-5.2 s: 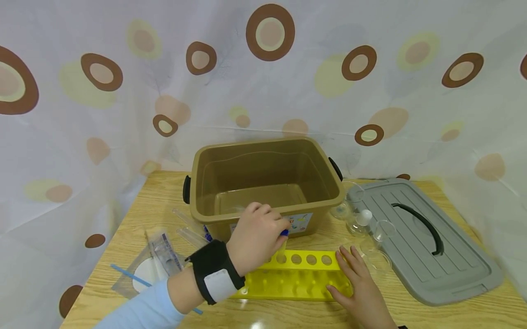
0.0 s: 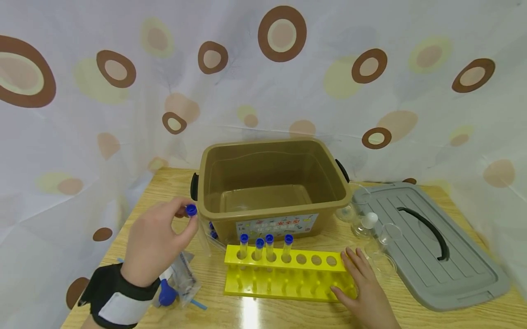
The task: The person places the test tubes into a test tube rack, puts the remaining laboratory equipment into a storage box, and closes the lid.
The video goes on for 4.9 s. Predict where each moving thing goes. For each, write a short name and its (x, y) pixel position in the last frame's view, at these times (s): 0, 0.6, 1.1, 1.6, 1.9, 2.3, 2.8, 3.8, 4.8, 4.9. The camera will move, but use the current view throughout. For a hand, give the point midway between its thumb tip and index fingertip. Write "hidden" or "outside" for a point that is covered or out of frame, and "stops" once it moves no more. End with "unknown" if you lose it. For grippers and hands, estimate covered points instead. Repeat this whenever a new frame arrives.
clear test tube with blue cap: (200, 234) (206, 238) (212, 241) (248, 234) (277, 231) (306, 234) (305, 241) (302, 244) hidden hidden
left hand: (203, 211) (206, 213) (213, 214) (253, 208) (285, 207) (322, 209) (322, 218) (315, 225) (310, 234) (310, 236)

